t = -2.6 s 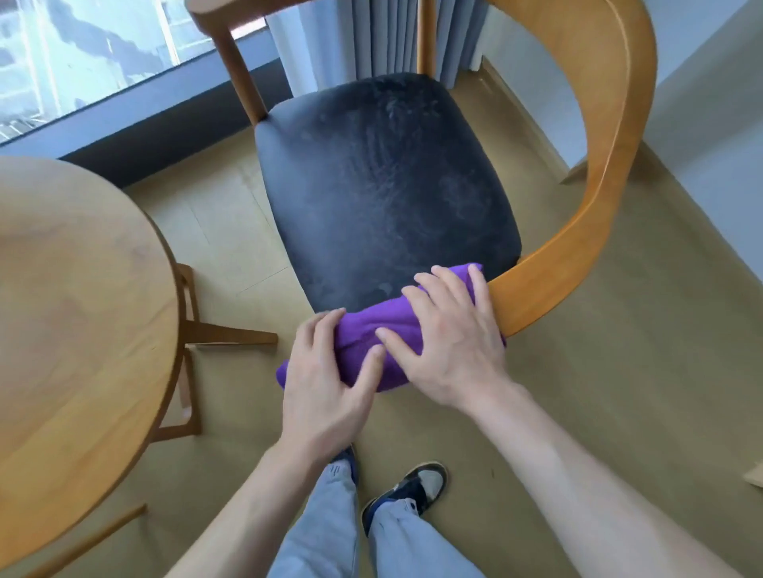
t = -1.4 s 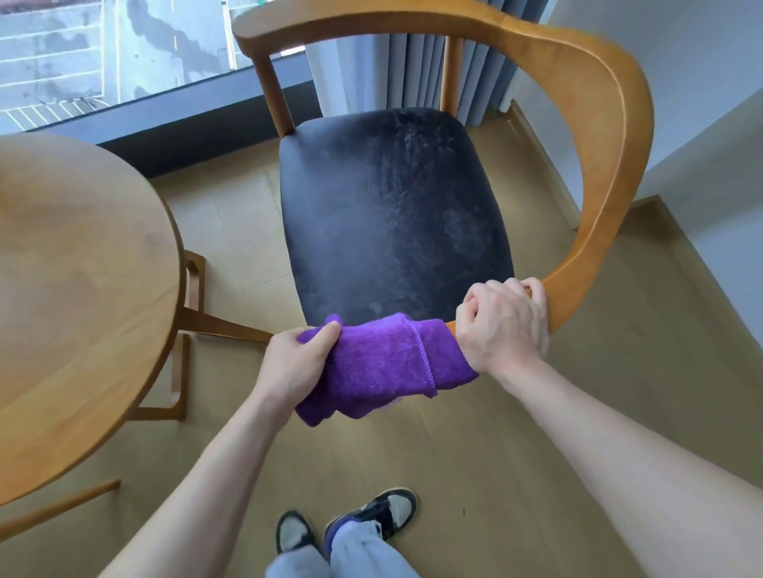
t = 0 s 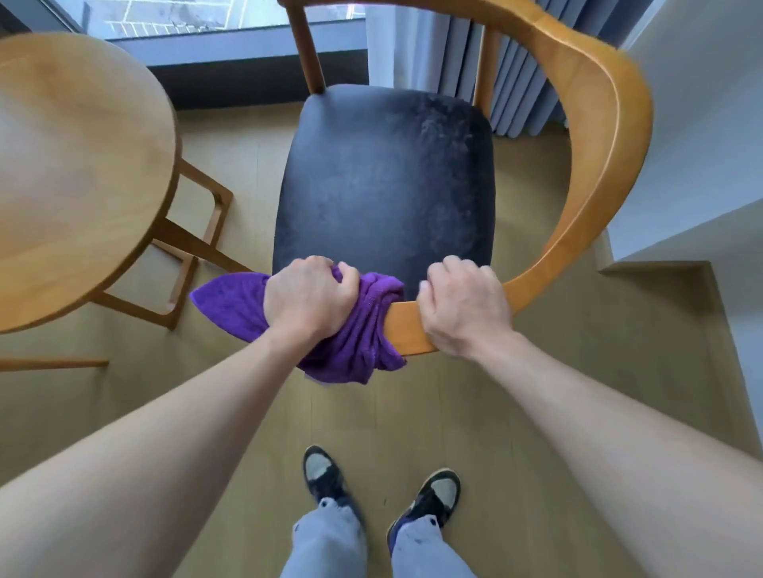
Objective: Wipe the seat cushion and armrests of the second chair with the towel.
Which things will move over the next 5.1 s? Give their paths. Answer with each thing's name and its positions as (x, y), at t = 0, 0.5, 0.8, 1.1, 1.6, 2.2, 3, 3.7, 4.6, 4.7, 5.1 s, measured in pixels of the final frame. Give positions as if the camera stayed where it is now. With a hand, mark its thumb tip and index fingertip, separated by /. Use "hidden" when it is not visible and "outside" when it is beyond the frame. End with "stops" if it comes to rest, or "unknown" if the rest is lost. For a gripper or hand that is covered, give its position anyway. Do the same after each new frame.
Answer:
purple towel: (334, 334) (321, 318) (317, 323) (366, 314) (334, 314) (293, 325) (344, 325) (407, 326) (504, 288) (537, 271) (529, 271)
left hand: (342, 262)/(331, 297) (392, 285)/(390, 307) (395, 288)/(392, 309) (334, 295)/(312, 283) (359, 325)/(364, 340) (200, 281)/(232, 302) (377, 316)/(396, 329) (450, 318)/(472, 304) (381, 313)/(383, 299) (388, 302)/(375, 283) (455, 298)/(448, 310)
right hand: (423, 279)/(435, 292) (436, 290)/(431, 287) (437, 294)/(428, 284) (440, 294)/(427, 275) (409, 295)/(413, 274) (410, 296)/(415, 284) (417, 299)/(414, 281) (539, 307)/(520, 272) (568, 274)/(549, 256) (589, 250)/(567, 233) (522, 284)/(520, 266)

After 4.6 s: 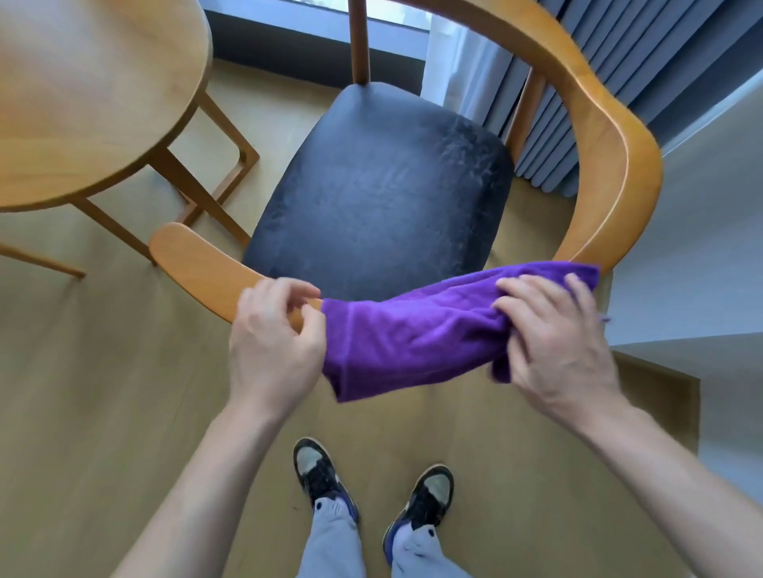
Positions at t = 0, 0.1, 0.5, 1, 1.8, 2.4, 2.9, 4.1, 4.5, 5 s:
purple towel: (451, 328) (489, 322) (481, 320) (523, 290) (584, 228) (592, 208) (595, 184) (582, 229) (593, 149) (620, 116)
left hand: (305, 309)/(316, 296) (322, 300)/(322, 278) (396, 321)/(388, 331) (393, 320)/(381, 332) (446, 303)/(435, 318) (481, 294)/(473, 316) (483, 297)/(477, 321) (488, 289)/(484, 302) (646, 175)/(608, 143) (653, 158)/(664, 99)
right hand: (517, 335)/(506, 311) (544, 318)/(531, 295) (467, 330)/(477, 312) (449, 330)/(449, 325) (539, 305)/(548, 277) (553, 299)/(547, 263) (574, 250)/(572, 218) (587, 164)/(589, 106) (568, 111)/(547, 52) (613, 115)/(598, 91)

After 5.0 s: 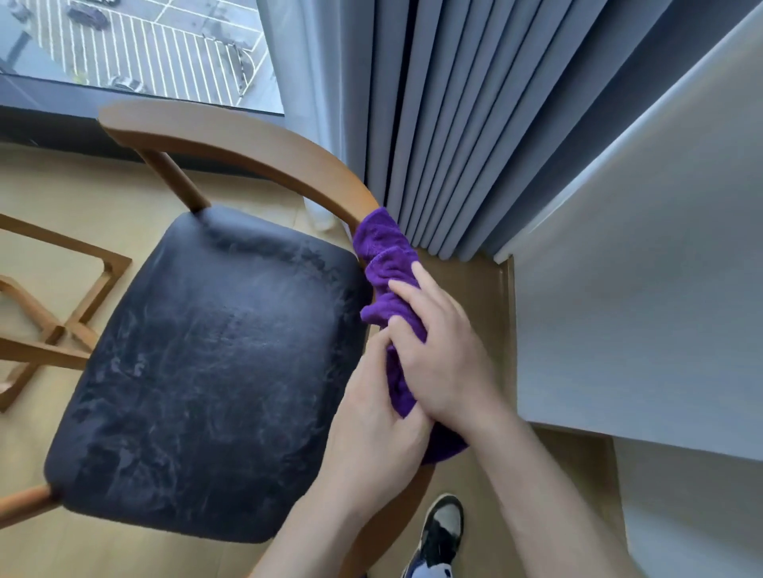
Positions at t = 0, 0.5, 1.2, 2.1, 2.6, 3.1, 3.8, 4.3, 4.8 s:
purple towel: (399, 322) (419, 389) (429, 405) (435, 396) (458, 393) (450, 427) (391, 325) (364, 229) (303, 169)
left hand: (433, 382)/(426, 323) (353, 420)/(375, 388) (401, 355)/(400, 316) (419, 375)/(443, 332) (432, 355)/(437, 316) (434, 331)/(423, 281) (425, 362)/(438, 366) (441, 336)/(398, 294) (334, 207)/(313, 181)
right hand: (398, 313)/(386, 275) (414, 422)/(440, 347) (420, 443)/(450, 382) (445, 396)/(421, 377) (447, 343)/(438, 345) (446, 395)/(446, 381) (397, 296)/(396, 252) (379, 189)/(376, 178) (330, 212)/(320, 159)

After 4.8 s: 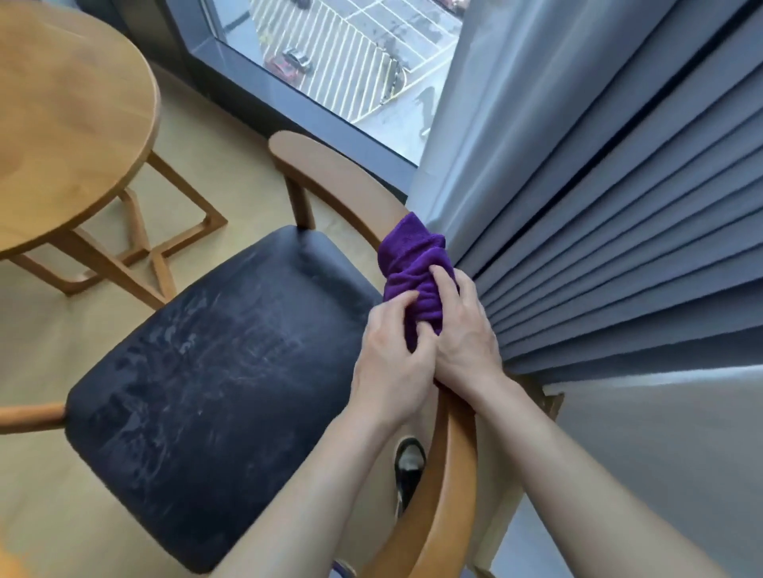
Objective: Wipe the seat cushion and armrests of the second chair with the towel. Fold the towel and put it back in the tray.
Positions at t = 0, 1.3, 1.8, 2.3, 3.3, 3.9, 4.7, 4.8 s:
purple towel: (415, 272) (329, 211) (323, 185) (314, 189) (407, 274) outside hidden hidden
left hand: (425, 327)/(418, 290) (281, 168)/(268, 150) (309, 208)/(282, 174) (304, 204)/(283, 183) (386, 332)/(398, 269) outside unknown
right hand: (418, 317)/(433, 264) (284, 178)/(269, 144) (267, 178)/(276, 161) (249, 157)/(255, 160) (426, 280)/(429, 259) (406, 514)/(434, 498) unknown

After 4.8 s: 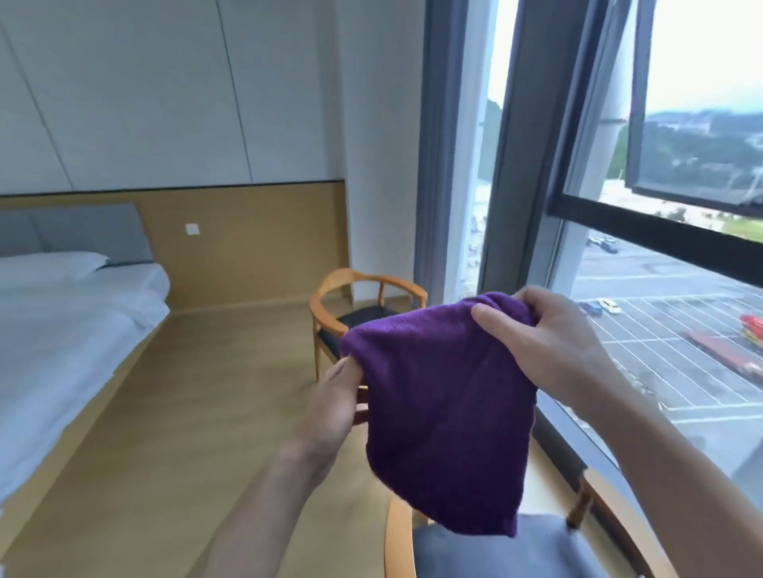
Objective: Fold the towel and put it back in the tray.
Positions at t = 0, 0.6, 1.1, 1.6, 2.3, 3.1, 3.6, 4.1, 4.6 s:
purple towel: (447, 405) (462, 390) (498, 384) (569, 504) (489, 448) (569, 331) (517, 341) (502, 367) (505, 342)
left hand: (371, 346)/(398, 367) (435, 259)/(450, 296) (430, 271)/(431, 295) (548, 352)/(545, 377) (509, 262)/(501, 265) (469, 337)/(469, 338) (398, 232)/(390, 245) (370, 280)/(379, 256) (399, 248)/(407, 231)
right hand: (476, 305)/(506, 331) (503, 349)/(512, 334) (523, 332)/(517, 339) (525, 308)/(510, 324) (496, 298)/(510, 298) (662, 145)/(665, 164) (664, 238)/(660, 245) (640, 279)/(629, 234) (662, 259)/(670, 255)

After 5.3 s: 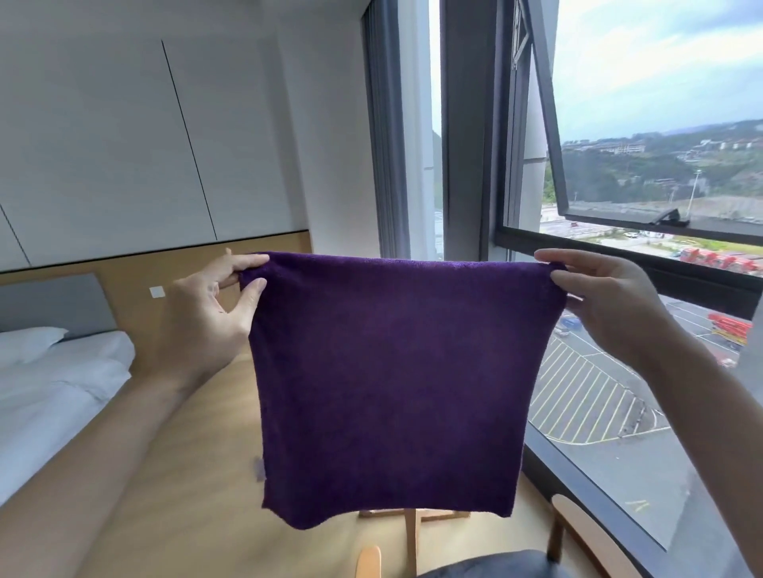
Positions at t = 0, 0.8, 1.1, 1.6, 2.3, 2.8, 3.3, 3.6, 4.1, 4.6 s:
purple towel: (399, 384) (394, 356) (429, 382) (421, 413) (372, 418) (357, 411) (379, 472) (376, 492) (354, 465) (63, 505)
left hand: (259, 281)/(266, 261) (205, 266)/(219, 244) (258, 279)/(249, 279) (300, 305)/(315, 278) (371, 289)/(382, 252) (299, 305)/(326, 277) (367, 463)/(376, 450) (329, 424)/(338, 424) (276, 411)/(282, 395) (5, 524)/(3, 516)
right hand: (551, 281)/(536, 259) (506, 199)/(505, 180) (546, 218)/(547, 211) (520, 264)/(511, 257) (409, 298)/(368, 256) (407, 339)/(414, 333) (382, 441)/(390, 442) (388, 398)/(388, 411) (360, 419)/(347, 378) (83, 451)/(88, 437)

